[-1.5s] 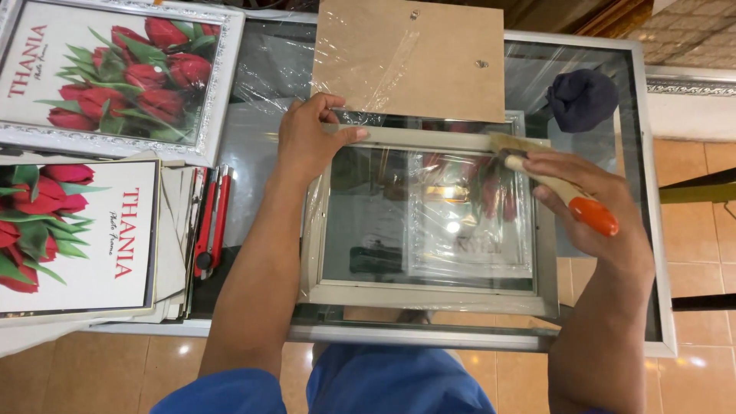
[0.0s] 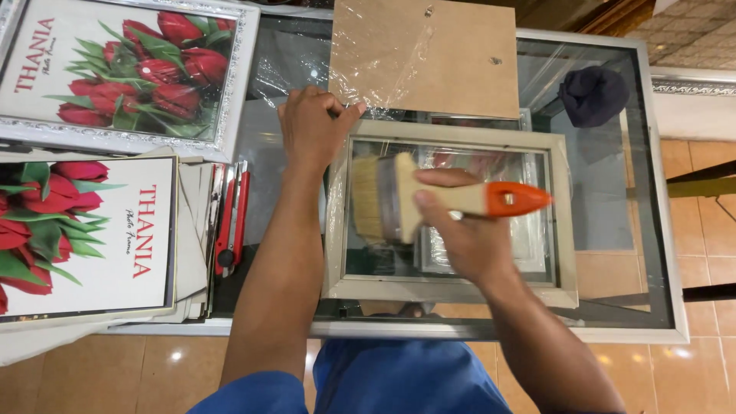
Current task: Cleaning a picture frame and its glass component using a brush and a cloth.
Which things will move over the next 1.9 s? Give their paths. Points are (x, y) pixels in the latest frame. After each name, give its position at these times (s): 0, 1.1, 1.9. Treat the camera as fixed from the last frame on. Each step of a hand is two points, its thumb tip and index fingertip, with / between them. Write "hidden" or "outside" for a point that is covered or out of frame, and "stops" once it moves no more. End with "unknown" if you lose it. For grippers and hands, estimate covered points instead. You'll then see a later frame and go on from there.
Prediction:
paintbrush with orange-tipped cream handle: (446, 199) (687, 198) (661, 166)
left hand: (362, 109)/(344, 129) (364, 105)/(343, 127) (352, 89)/(338, 76)
right hand: (433, 196)/(433, 176) (686, 171)/(696, 172) (596, 103)/(590, 70)

